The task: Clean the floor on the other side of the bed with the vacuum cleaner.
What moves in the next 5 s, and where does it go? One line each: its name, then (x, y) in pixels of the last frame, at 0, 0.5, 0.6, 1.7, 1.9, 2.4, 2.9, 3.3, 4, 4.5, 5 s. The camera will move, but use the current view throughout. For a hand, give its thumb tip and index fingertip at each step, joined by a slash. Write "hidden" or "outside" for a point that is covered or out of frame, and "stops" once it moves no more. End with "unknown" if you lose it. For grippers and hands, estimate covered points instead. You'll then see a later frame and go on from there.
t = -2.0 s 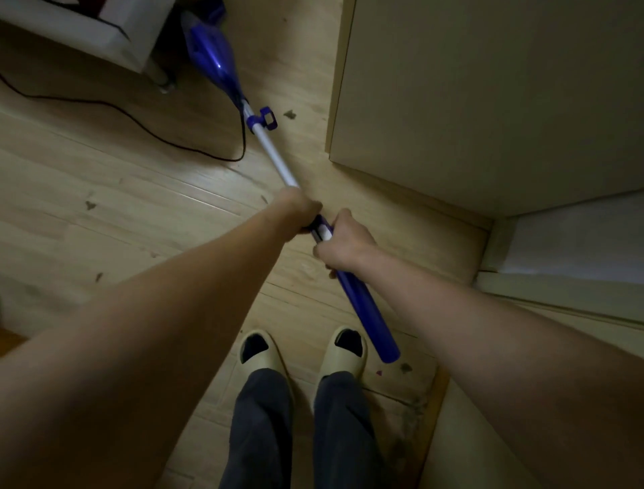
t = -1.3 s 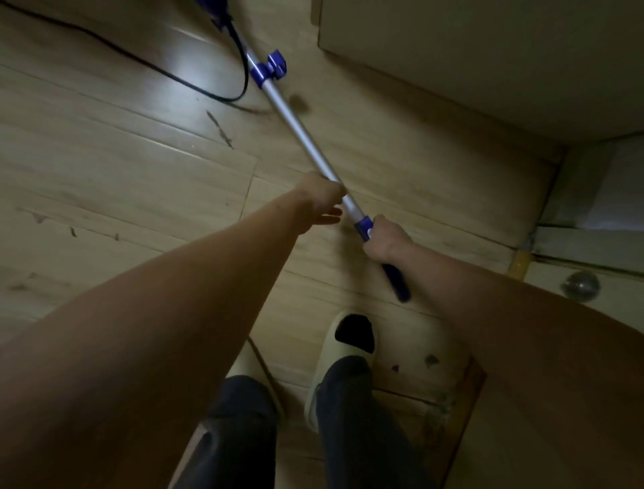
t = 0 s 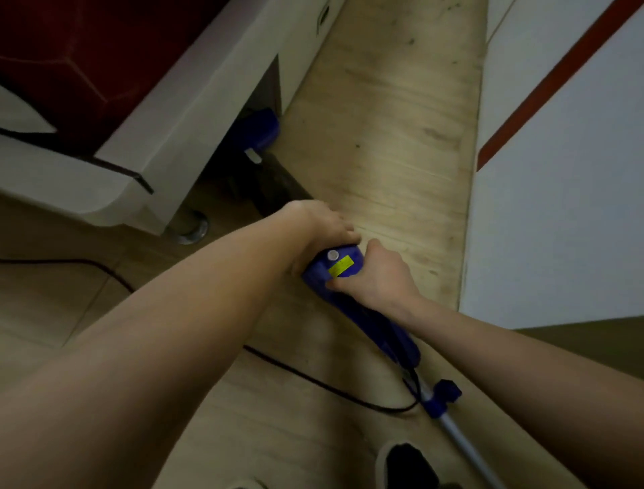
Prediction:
blue corded stick vacuum cleaner: (347, 287) (337, 269) (338, 262) (284, 222) (278, 220) (278, 216) (282, 202) (260, 192) (262, 188) (270, 189) (283, 197)
right hand: (328, 280)/(363, 260) (314, 267)/(339, 253) (313, 262)/(340, 251) (261, 211)/(271, 210) (260, 208)/(269, 208) (265, 211)/(269, 210) (288, 217)/(285, 209) (265, 201)/(266, 201) (267, 198)/(266, 194) (274, 203)/(274, 197) (291, 221)/(292, 214)

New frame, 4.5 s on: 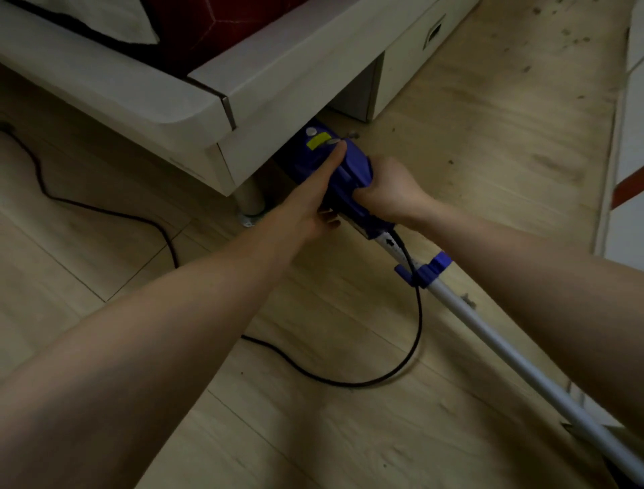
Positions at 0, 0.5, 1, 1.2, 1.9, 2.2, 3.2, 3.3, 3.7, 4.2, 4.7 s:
blue corded stick vacuum cleaner: (350, 176) (363, 186) (338, 168) (362, 186) (340, 173) (370, 206) (422, 247) (397, 223) (367, 208) (389, 199) (575, 165)
left hand: (351, 148)/(337, 174) (358, 163)/(350, 185) (368, 160)/(360, 175) (396, 193)/(370, 217) (343, 144)/(346, 149) (385, 182)/(385, 197) (443, 234)/(447, 243) (417, 208)/(415, 218) (390, 187)/(385, 196) (417, 184)/(416, 195) (592, 176)/outside
right hand: (352, 192)/(353, 185) (367, 214)/(371, 207) (339, 196)/(341, 185) (371, 232)/(369, 226) (342, 211)/(343, 202) (376, 260)/(381, 252) (430, 313)/(434, 304) (400, 280)/(410, 278) (368, 262)/(378, 257) (391, 256)/(404, 257) (618, 288)/outside

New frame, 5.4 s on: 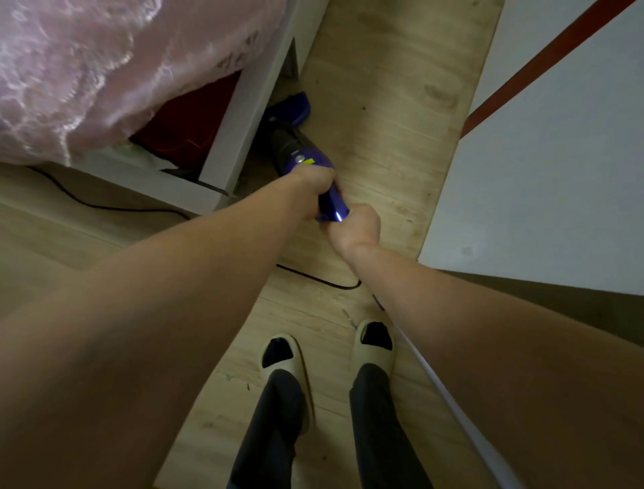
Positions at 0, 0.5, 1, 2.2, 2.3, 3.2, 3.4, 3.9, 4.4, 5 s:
blue corded stick vacuum cleaner: (322, 184) (318, 176) (322, 186) (337, 192) (333, 195) (302, 381) (238, 378) (150, 380) (163, 299) (169, 236)
left hand: (332, 190)/(336, 187) (330, 177)/(331, 176) (333, 192)/(338, 192) (354, 197)/(357, 197) (349, 199)/(346, 197) (326, 375)/(318, 391) (267, 366)/(259, 382) (176, 374)/(163, 393) (181, 300)/(173, 306) (180, 238)/(178, 235)
right hand: (325, 220)/(335, 218) (319, 208)/(331, 207) (321, 221)/(331, 219) (356, 229)/(357, 231) (350, 230)/(353, 227) (323, 425)/(328, 439) (262, 413)/(261, 431) (175, 415)/(165, 434) (179, 332)/(185, 332) (186, 264)/(194, 257)

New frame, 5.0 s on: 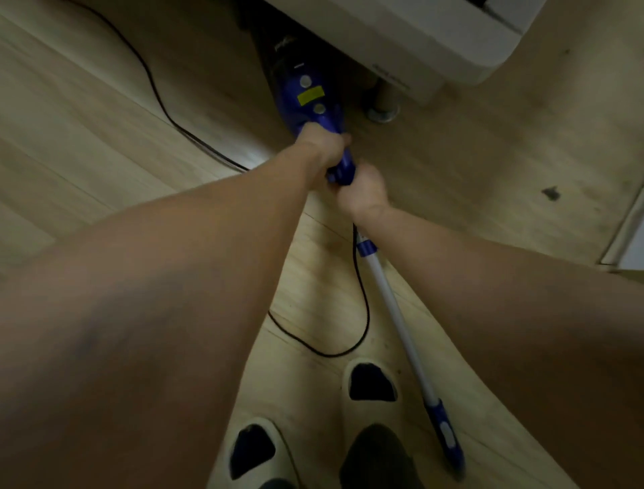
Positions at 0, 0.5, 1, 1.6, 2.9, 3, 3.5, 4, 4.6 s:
blue corded stick vacuum cleaner: (324, 131) (339, 117) (365, 158) (364, 147) (424, 255) (444, 283) hidden hidden hidden
left hand: (348, 135)/(332, 136) (364, 126)/(350, 125) (389, 165)/(369, 164) (387, 156)/(376, 158) (386, 211)/(360, 211) (418, 242)/(391, 236) unknown
right hand: (333, 182)/(339, 177) (345, 166)/(351, 167) (373, 204)/(372, 201) (363, 195)/(370, 186) (404, 277)/(422, 295) (428, 305)/(451, 327) unknown

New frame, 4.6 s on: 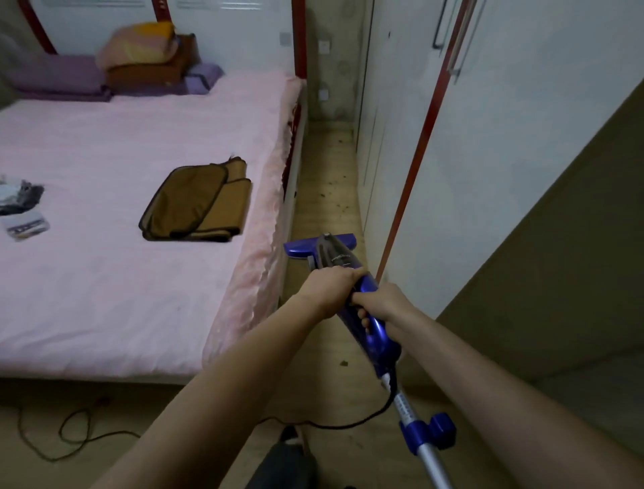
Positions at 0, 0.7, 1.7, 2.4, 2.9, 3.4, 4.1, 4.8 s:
blue corded stick vacuum cleaner: (362, 302) (334, 171) (338, 91) (335, 80) (328, 115) (319, 137) (316, 155) (314, 154)
left hand: (359, 291)/(369, 275) (334, 163)/(343, 159) (337, 85)/(343, 84) (333, 77)/(336, 76) (324, 115)/(328, 114) (308, 134)/(306, 125) (304, 132)/(302, 124) (304, 128)/(302, 123)
right hand: (351, 302)/(353, 304) (328, 167)/(329, 167) (334, 90)/(336, 91) (331, 79)/(334, 82) (324, 115)/(326, 116) (316, 141)/(317, 138) (312, 155)/(313, 157) (312, 155)/(313, 156)

